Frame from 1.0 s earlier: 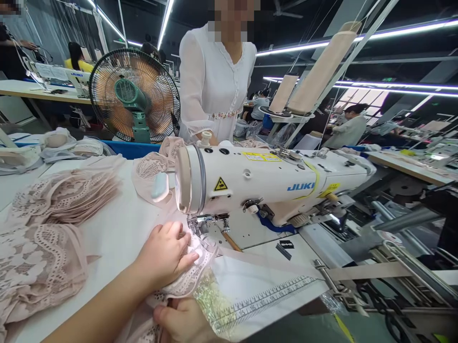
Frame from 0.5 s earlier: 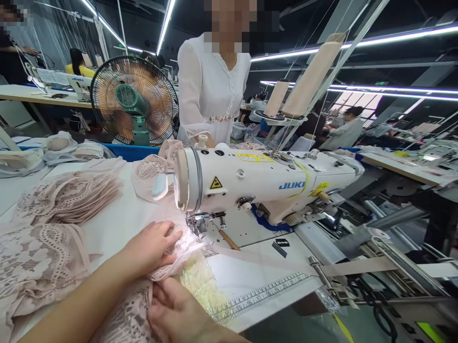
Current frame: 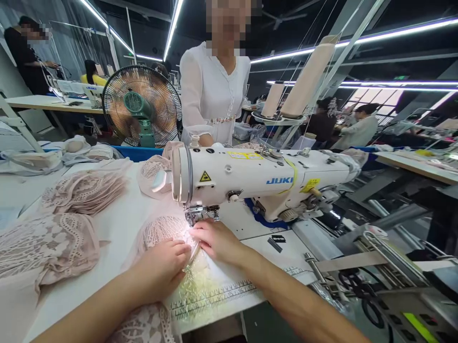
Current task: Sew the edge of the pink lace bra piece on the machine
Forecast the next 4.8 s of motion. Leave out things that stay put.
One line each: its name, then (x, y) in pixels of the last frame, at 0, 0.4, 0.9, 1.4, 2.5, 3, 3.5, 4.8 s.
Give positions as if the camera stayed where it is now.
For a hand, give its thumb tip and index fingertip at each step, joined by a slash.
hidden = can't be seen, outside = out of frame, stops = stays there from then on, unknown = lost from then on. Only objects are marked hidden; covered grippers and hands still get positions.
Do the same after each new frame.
pink lace bra piece: (156, 267) (153, 268) (156, 260) (152, 254) (150, 245) (147, 243) (155, 259) (175, 262)
right hand: (202, 239)/(193, 234) (201, 248)/(198, 250) (210, 262)/(198, 258) (202, 250)/(193, 245) (203, 245)/(190, 234) (206, 250)/(191, 237) (171, 314)/(179, 256) unknown

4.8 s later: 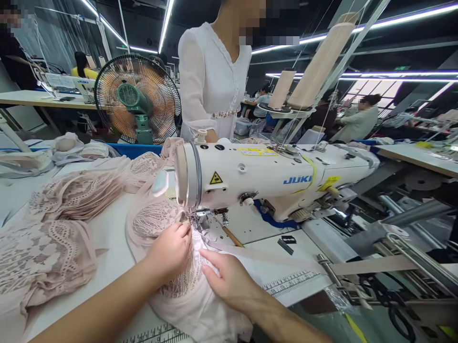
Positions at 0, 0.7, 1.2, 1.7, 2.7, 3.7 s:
pink lace bra piece: (179, 270) (182, 265) (184, 261) (182, 249) (178, 237) (175, 221)
left hand: (189, 239)/(189, 242) (188, 235)/(189, 227) (193, 275)/(192, 246) (176, 256)/(178, 230) (170, 222)/(168, 213) (191, 269)/(190, 274)

